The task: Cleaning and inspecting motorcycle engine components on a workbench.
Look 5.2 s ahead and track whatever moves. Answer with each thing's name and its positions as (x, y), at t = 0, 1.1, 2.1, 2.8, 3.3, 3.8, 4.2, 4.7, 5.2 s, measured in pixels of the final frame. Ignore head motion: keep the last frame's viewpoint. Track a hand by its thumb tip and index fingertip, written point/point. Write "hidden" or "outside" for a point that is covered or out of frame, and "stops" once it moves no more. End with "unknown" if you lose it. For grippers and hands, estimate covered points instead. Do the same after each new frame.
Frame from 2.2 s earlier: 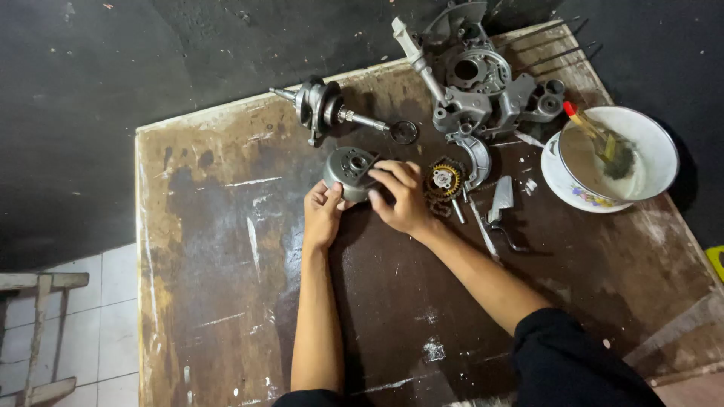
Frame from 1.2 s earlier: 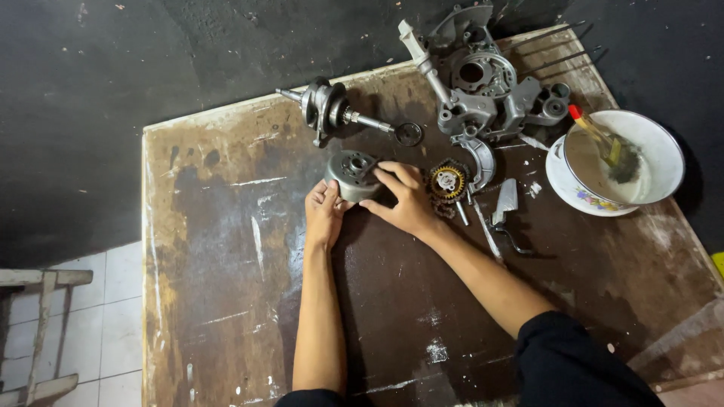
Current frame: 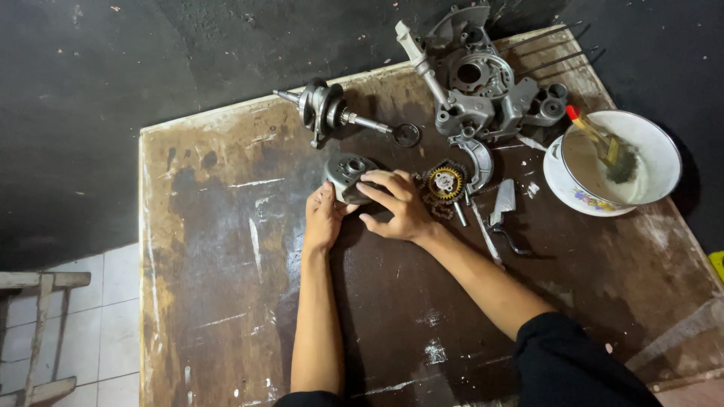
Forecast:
dark piece of sandpaper: (358, 192) (357, 187) (362, 183) (374, 175) (369, 174) (359, 185) (359, 185) (374, 172) (365, 187)
left hand: (326, 184)/(346, 184) (343, 189)/(350, 182) (358, 197)/(362, 189) (356, 196)/(361, 186) (357, 196)/(362, 186) (356, 197)/(362, 190) (354, 196)/(358, 192) (353, 193)/(360, 188) (340, 190)/(352, 187)
right hand: (363, 216)/(361, 188) (364, 218)/(366, 183) (367, 202)/(369, 175) (371, 199)/(375, 174) (371, 197)/(374, 171) (366, 206)/(366, 179) (368, 202)/(366, 178) (373, 193)/(377, 169) (367, 210)/(369, 180)

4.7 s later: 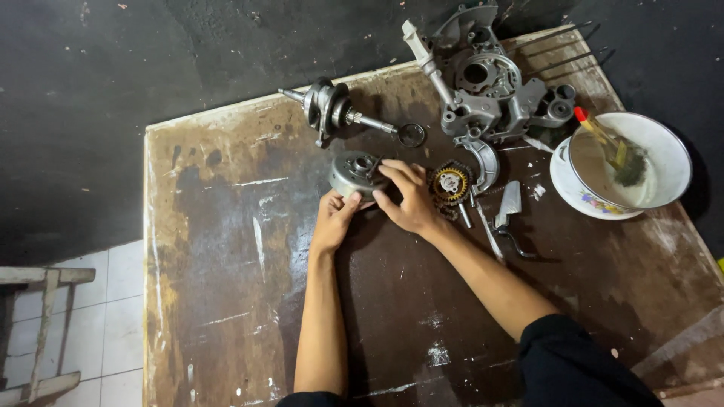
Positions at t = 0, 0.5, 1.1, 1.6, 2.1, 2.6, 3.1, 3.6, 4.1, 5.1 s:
dark piece of sandpaper: (379, 172) (370, 188) (371, 184) (384, 170) (383, 170) (373, 188) (370, 190) (366, 190) (367, 191) (371, 183)
left hand: (358, 193)/(365, 188) (344, 189)/(356, 187) (356, 194)/(359, 190) (354, 191)/(357, 188) (361, 196)/(361, 185) (344, 186)/(352, 176) (357, 191)/(355, 178) (352, 190)/(352, 176) (347, 189)/(351, 179) (364, 200)/(359, 184)
right hand: (378, 193)/(381, 169) (371, 210)/(373, 180) (369, 204)/(375, 177) (369, 207)/(382, 164) (368, 205)/(382, 166) (373, 200)/(377, 181) (376, 196)/(377, 182) (370, 207)/(373, 183) (371, 209)/(374, 183) (372, 205)/(379, 175)

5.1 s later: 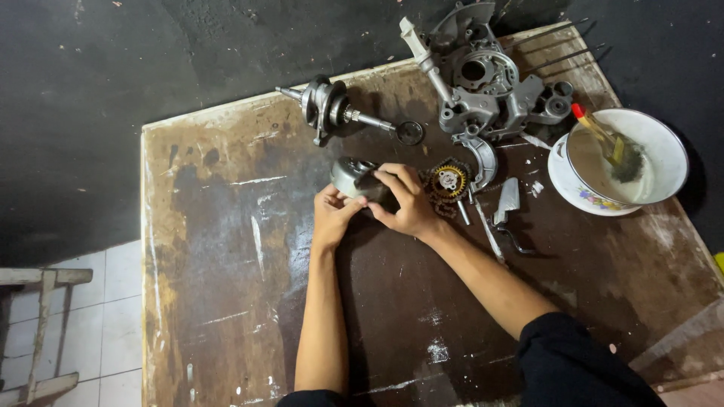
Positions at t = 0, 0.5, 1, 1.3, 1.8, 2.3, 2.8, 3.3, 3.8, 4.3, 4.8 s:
dark piece of sandpaper: (370, 181) (375, 179) (379, 173) (370, 185) (380, 173) (357, 195) (368, 186) (380, 175) (373, 184) (366, 193) (378, 174)
left hand: (363, 198)/(358, 182) (359, 196)/(357, 186) (351, 189)/(355, 180) (339, 184)/(349, 177) (359, 193)/(355, 180) (324, 180)/(342, 176) (348, 186)/(352, 180) stops
right hand: (371, 203)/(378, 174) (370, 205)/(380, 172) (371, 202)/(381, 168) (371, 203)/(374, 180) (370, 197)/(382, 169) (365, 214)/(365, 186) (373, 199)/(376, 176) (373, 198)/(384, 167) (373, 203)/(377, 177) (370, 208)/(372, 183) (370, 204)/(381, 168)

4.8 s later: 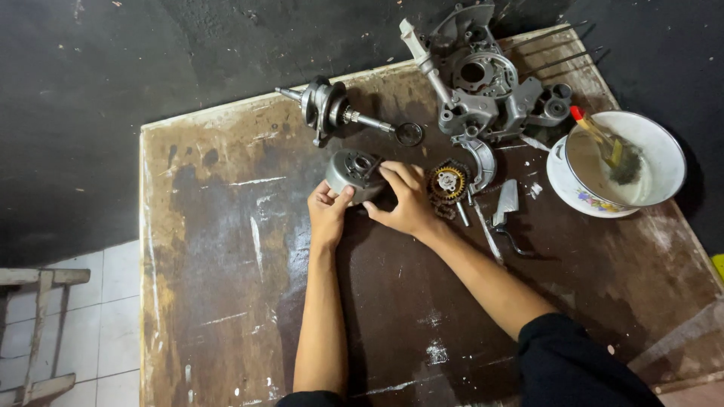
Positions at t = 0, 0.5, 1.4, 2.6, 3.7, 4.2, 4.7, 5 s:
dark piece of sandpaper: (377, 175) (375, 177) (365, 189) (374, 181) (372, 172) (366, 183) (366, 187) (370, 188)
left hand: (350, 187)/(348, 177) (350, 188)/(347, 178) (349, 186)/(347, 176) (338, 186)/(344, 178) (328, 181)/(347, 184) (351, 190)/(353, 178) (353, 193)/(358, 187) (354, 196)/(360, 191)
right hand: (369, 205)/(379, 169) (368, 208)/(377, 172) (369, 213)/(371, 184) (371, 210)/(376, 177) (362, 207)/(375, 169) (368, 211)/(372, 179) (370, 215)/(373, 177) (371, 209)/(375, 186)

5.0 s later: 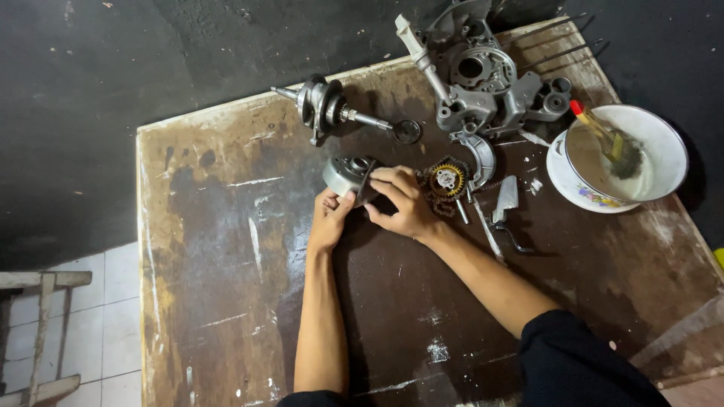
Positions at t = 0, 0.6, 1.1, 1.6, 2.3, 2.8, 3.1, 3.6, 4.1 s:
right hand: (369, 207)/(373, 183) (370, 205)/(374, 171) (369, 205)/(374, 166) (369, 212)/(371, 181) (369, 207)/(376, 169) (367, 215)/(368, 183) (367, 206)/(373, 176) (367, 212)/(368, 182) (368, 209)/(372, 175)

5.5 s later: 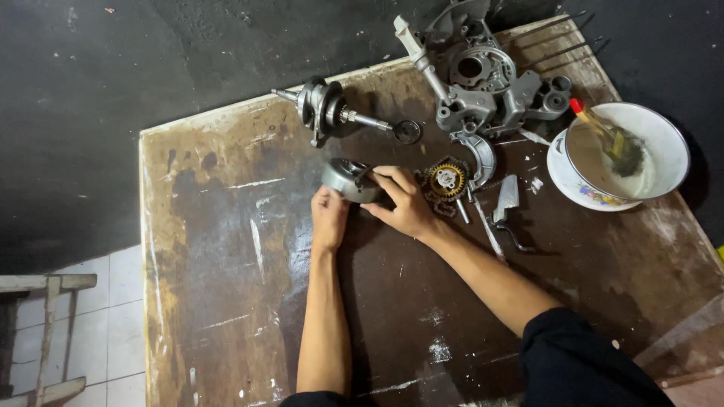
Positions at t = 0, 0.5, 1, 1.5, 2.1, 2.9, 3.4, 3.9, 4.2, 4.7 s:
round metal flywheel rotor: (350, 180) (349, 178) (356, 172) (354, 174) (355, 170) (356, 171) (353, 172) (357, 172) (355, 172) (356, 167)
dark piece of sandpaper: (366, 175) (370, 183) (379, 176) (364, 194) (366, 184) (374, 180) (366, 188) (379, 170) (373, 179) (378, 166)
left hand: (335, 187)/(347, 185) (338, 190)/(341, 176) (343, 185)/(350, 178) (343, 186)/(349, 180) (341, 184)/(347, 179) (344, 184)/(349, 178) (341, 183)/(348, 180) (342, 183)/(349, 178) (341, 183)/(348, 178) (360, 192)/(359, 176)
right hand: (366, 206)/(372, 175) (368, 202)/(375, 176) (371, 198)/(379, 169) (370, 205)/(369, 182) (370, 202)/(375, 176) (373, 198)/(376, 176) (367, 206)/(371, 178) (375, 191)/(381, 163) (372, 198)/(376, 176) (372, 189)/(381, 160)

